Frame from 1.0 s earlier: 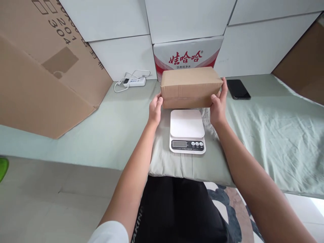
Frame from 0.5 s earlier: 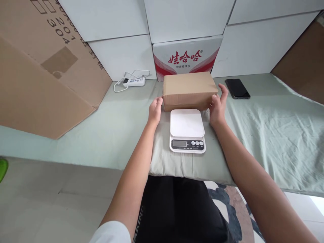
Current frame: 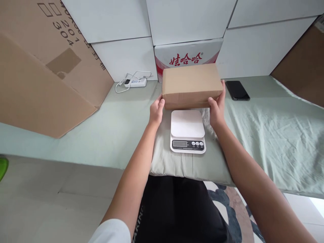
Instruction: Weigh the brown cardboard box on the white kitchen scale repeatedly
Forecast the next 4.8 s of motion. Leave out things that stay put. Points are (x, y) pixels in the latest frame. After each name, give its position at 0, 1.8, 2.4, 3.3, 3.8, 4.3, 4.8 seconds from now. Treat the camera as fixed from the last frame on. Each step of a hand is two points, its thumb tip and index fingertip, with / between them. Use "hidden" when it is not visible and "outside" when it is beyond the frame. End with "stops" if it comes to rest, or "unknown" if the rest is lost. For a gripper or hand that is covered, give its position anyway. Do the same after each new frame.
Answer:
small brown cardboard box: (192, 86) (197, 79) (189, 92) (199, 98) (197, 107) (205, 73) (188, 91)
left hand: (163, 97)/(168, 96) (158, 100)/(164, 92) (164, 96)/(169, 98) (164, 121)/(167, 106) (164, 126)/(168, 113) (168, 104)/(165, 89) (168, 100)/(168, 96)
right hand: (209, 99)/(219, 79) (223, 99)/(233, 73) (207, 98)/(213, 83) (219, 115)/(236, 90) (225, 122)/(236, 101) (233, 99)/(251, 69) (207, 98)/(213, 82)

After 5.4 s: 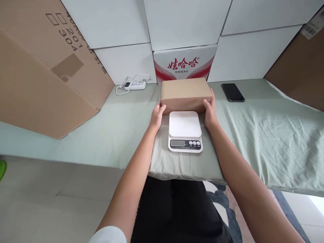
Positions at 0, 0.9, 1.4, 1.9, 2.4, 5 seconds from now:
small brown cardboard box: (186, 95) (194, 110) (197, 75) (187, 96) stops
left hand: (165, 103)/(167, 99) (163, 128)/(162, 112) (159, 105)/(165, 94) (164, 102)/(168, 100) (162, 101)/(166, 100) (160, 100)/(164, 98)
right hand: (203, 101)/(208, 88) (218, 121)/(228, 102) unknown

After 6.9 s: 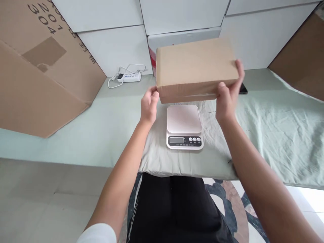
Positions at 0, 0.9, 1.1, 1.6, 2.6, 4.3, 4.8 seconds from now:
small brown cardboard box: (196, 70) (188, 86) stops
right hand: (219, 89)/(235, 61) (208, 91)/(216, 73) (211, 92)/(217, 76) (211, 93)/(216, 77) (210, 93)/(209, 83) (221, 86)/(223, 104) (226, 90)/(230, 103)

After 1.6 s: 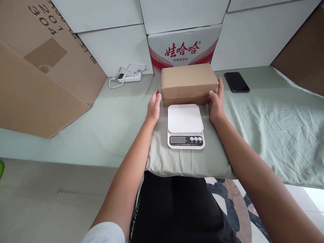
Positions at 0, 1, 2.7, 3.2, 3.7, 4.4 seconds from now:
right hand: (212, 91)/(217, 75) (211, 91)/(210, 81) (222, 84)/(224, 102) (227, 88)/(231, 102) (235, 80)/(225, 91) (215, 88)/(211, 75)

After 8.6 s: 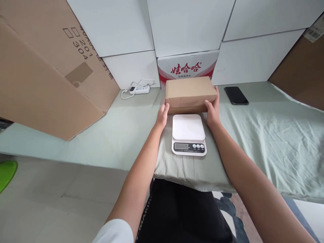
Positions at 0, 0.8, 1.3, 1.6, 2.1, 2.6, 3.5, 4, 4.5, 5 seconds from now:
small brown cardboard box: (190, 95) (195, 112) (198, 104) (189, 90) (189, 97) (189, 97) (196, 107) (193, 111) (196, 85) (192, 96)
left hand: (168, 102)/(171, 95) (163, 132)/(171, 121) (161, 123)/(167, 108) (164, 100)/(166, 93) (168, 102)/(168, 99) (162, 102)/(162, 100) (164, 127)/(168, 116) (160, 125)/(166, 116) (164, 102)/(168, 95) (166, 102)/(171, 102)
right hand: (204, 100)/(213, 86) (214, 132)/(227, 107) (228, 122)/(236, 96) (209, 97)/(217, 78) (204, 103)/(211, 90) (208, 103)/(214, 90) (214, 128)/(228, 104) (217, 122)/(225, 103) (215, 102)/(224, 81) (208, 104)/(215, 89)

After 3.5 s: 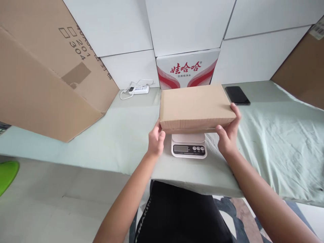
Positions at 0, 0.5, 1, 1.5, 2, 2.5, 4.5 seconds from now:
small brown cardboard box: (196, 109) (193, 113) (195, 86) (192, 97) (191, 99) (191, 99) (196, 114)
left hand: (163, 130)/(167, 118) (159, 127)/(165, 118) (162, 104)/(167, 97) (165, 103)/(171, 103) (160, 104)/(164, 101) (164, 105)/(171, 103) (161, 132)/(165, 116)
right hand: (214, 131)/(229, 106) (218, 125)/(226, 105) (216, 103)/(224, 82) (208, 106)/(216, 89) (210, 105)/(218, 90) (204, 109)/(211, 93) (219, 129)/(232, 106)

